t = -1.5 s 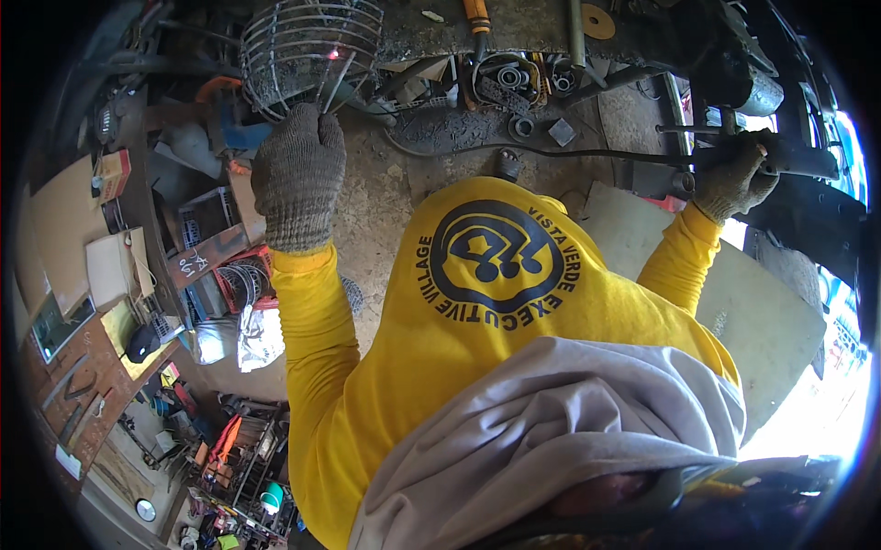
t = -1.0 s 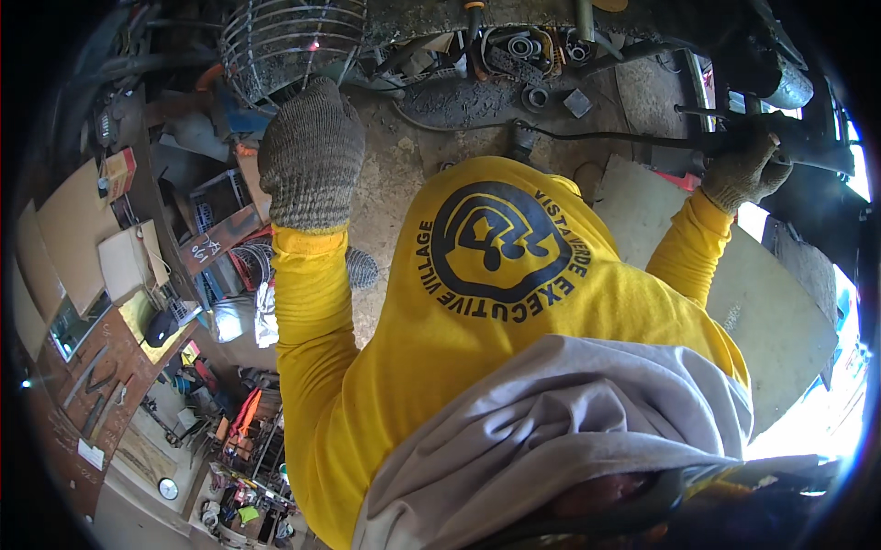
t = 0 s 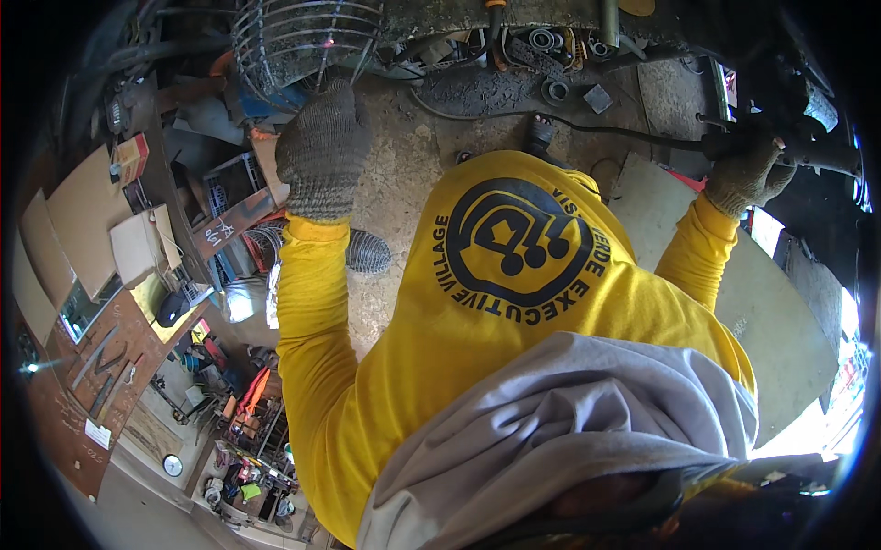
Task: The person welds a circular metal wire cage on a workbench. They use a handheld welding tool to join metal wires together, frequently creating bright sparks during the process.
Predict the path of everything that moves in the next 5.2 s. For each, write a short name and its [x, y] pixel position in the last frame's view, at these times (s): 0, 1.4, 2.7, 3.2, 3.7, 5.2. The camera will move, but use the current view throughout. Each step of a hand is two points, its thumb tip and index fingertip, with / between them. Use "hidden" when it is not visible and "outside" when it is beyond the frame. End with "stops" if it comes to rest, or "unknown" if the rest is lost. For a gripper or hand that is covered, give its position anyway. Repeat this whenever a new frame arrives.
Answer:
welding electrode holder: [785, 146] [219, 289] [170, 110] [205, 66] [197, 69] [194, 77]
thin metal filler rod: [361, 63] hidden [319, 161] [343, 154] [319, 106] [309, 69]
left hand: [358, 100]/[341, 99] [292, 277]/[270, 258] [192, 139]/[195, 117] [237, 111]/[222, 92] [225, 86]/[238, 73] [203, 84]/[242, 79]
right hand: [774, 136]/[779, 124] [273, 229]/[271, 199] [317, 151]/[323, 147] [337, 156]/[335, 147] [299, 151]/[322, 123] [313, 123]/[315, 94]

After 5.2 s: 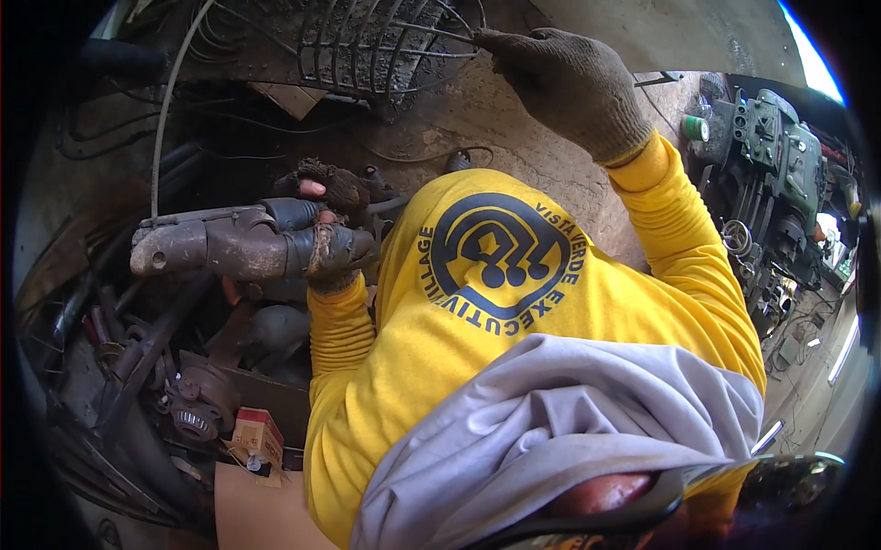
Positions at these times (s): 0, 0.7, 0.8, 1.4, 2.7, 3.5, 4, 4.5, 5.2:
welding electrode holder: [248, 243] [250, 231] [250, 228] [261, 204] [247, 174] [255, 154] [215, 162] [219, 190] [264, 273]
thin metal filler rod: [440, 33] [441, 42] [437, 44] [432, 41] [517, 44] [535, 61] [508, 42] [497, 26] [436, 14]
left hand: [271, 233]/[310, 185] [283, 213]/[313, 178] [287, 209]/[316, 176] [310, 185]/[333, 170] [327, 182]/[334, 149] [348, 161]/[348, 147] [289, 147]/[295, 139] [266, 173]/[266, 164] [282, 242]/[287, 231]
right hand: [506, 61]/[478, 41] [503, 75]/[484, 50] [498, 75]/[479, 50] [489, 73]/[471, 52] [572, 89]/[564, 65] [579, 104]/[574, 86] [556, 76]/[545, 60] [545, 56]/[535, 42] [492, 15]/[481, 4]

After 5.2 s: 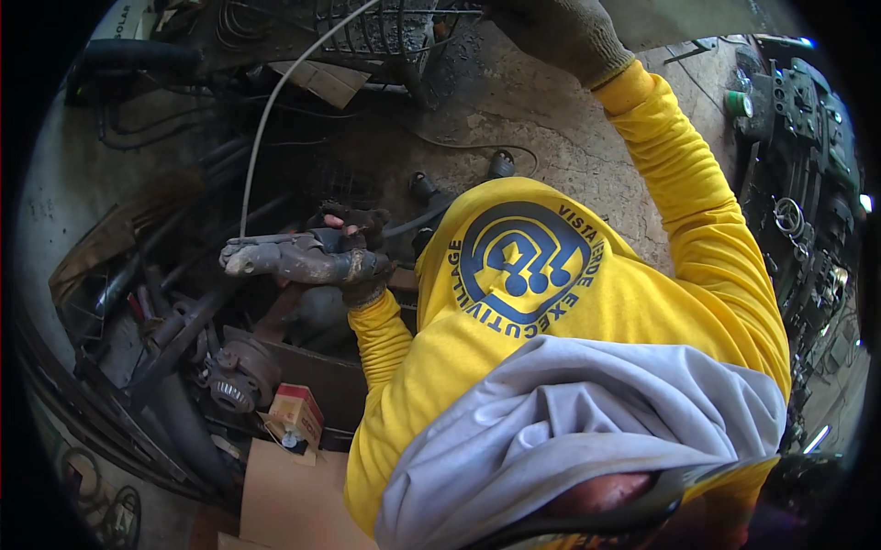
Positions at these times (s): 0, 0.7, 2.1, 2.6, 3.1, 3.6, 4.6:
welding electrode holder: [300, 258] [321, 212] [318, 216] [317, 215] [316, 219] [309, 219] [291, 213]
thin metal filler rod: [443, 11] hidden [493, 14] [493, 12] [489, 10] stops
left hand: [318, 230]/[322, 220] [333, 205]/[348, 192] [336, 201]/[337, 189] [335, 201]/[339, 190] [335, 209]/[340, 198] [334, 200]/[337, 192] [348, 180]/[348, 179]
right hand: [501, 9]/outside [561, 20]/[548, 3] [547, 17]/[535, 4] [547, 17]/[536, 3] [545, 14]/[534, 1] [543, 12]/[534, 1] [544, 40]/[532, 24]

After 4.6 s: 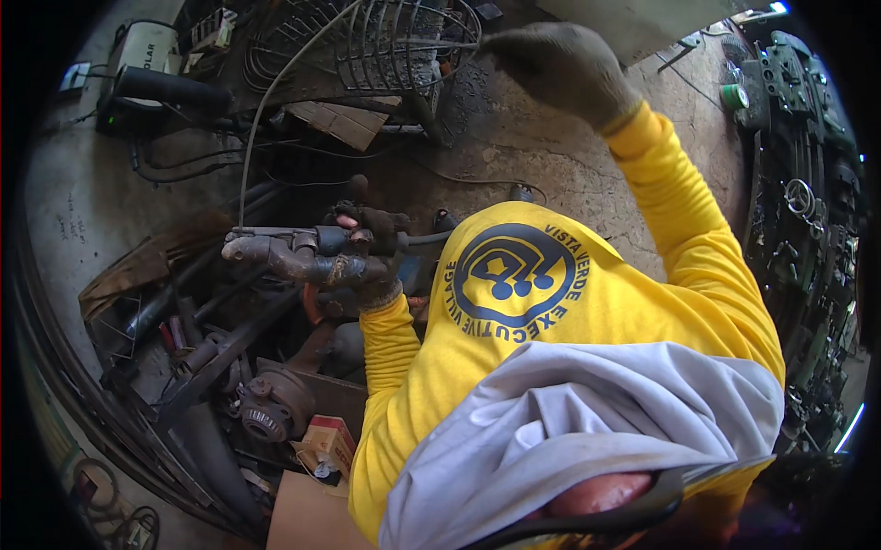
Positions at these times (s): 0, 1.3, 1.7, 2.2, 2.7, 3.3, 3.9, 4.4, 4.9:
welding electrode holder: [300, 256] [331, 259] [332, 261] [332, 261] [328, 222] [331, 231] [333, 231] [335, 216] [330, 222]
thin metal filler rod: [443, 44] [429, 204] [424, 203] [425, 207] [415, 185] [411, 38] [416, 34] [423, 46] [427, 43]
left hand: [350, 223]/[348, 222] [351, 237]/[357, 224] [359, 242]/[359, 225] [359, 245]/[359, 223] [367, 202]/[370, 180] [365, 215]/[368, 191] [358, 216]/[362, 197] [384, 204]/[391, 192] [366, 219]/[380, 201]
right hand: [500, 66]/[486, 53] [378, 83]/[339, 94] [393, 79]/[341, 83] [378, 78]/[335, 90] [446, 199]/[437, 183] [478, 32]/[456, 24] [476, 36]/[453, 25] [479, 51]/[454, 40] [477, 51]/[460, 39]

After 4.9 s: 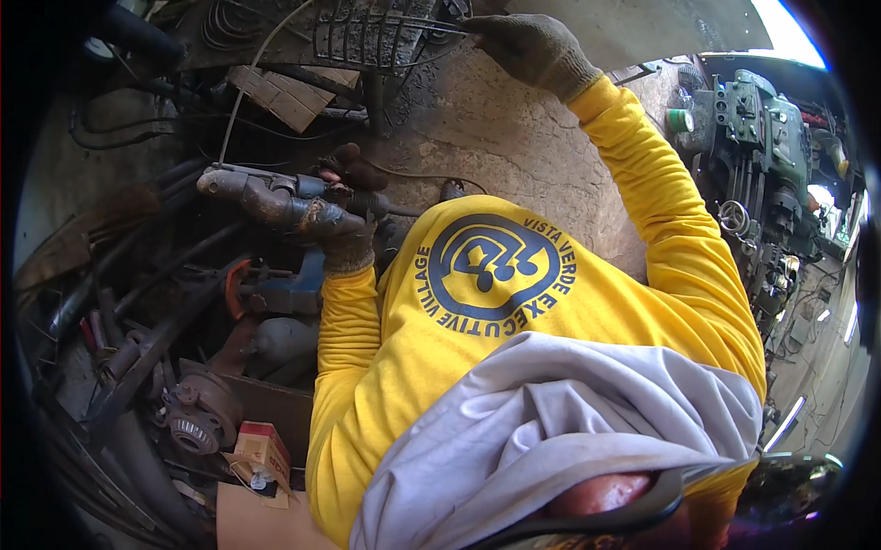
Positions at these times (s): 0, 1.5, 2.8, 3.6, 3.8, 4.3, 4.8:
welding electrode holder: [275, 199] [318, 128] [336, 125] [237, 273] [246, 268] [266, 235] [273, 226]
thin metal filler rod: [429, 21] [427, 55] [441, 53] [456, 38] [464, 31] [472, 26] [474, 29]
left hand: [316, 200]/[334, 181] [354, 130]/[348, 131] [326, 136]/[349, 114] [276, 255]/[270, 243] [275, 248]/[276, 235] [296, 226]/[299, 209] [296, 223]/[302, 205]
right hand: [479, 40]/[464, 25] [485, 86]/[470, 64] [498, 88]/[483, 65] [502, 66]/[489, 50] [513, 58]/[499, 43] [525, 56]/[511, 39] [523, 58]/[511, 42]

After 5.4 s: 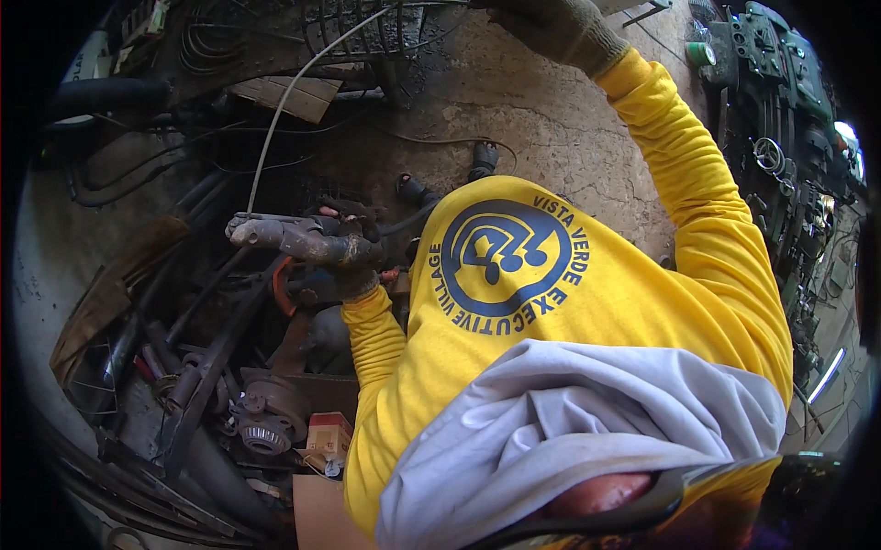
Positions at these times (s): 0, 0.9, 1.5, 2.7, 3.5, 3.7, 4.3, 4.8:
welding electrode holder: [297, 239] [311, 248] [335, 251] [299, 287] [253, 140] [232, 148] [236, 144] [243, 128]
thin metal filler rod: [438, 3] hidden hidden [418, 1] [406, 1] stops
left hand: [318, 231]/[319, 214] [334, 232]/[326, 218] [347, 225]/[336, 220] [326, 244]/[306, 233] [295, 160]/[259, 146] [286, 159]/[251, 148] [285, 165]/[254, 150] [283, 153]/[250, 136]

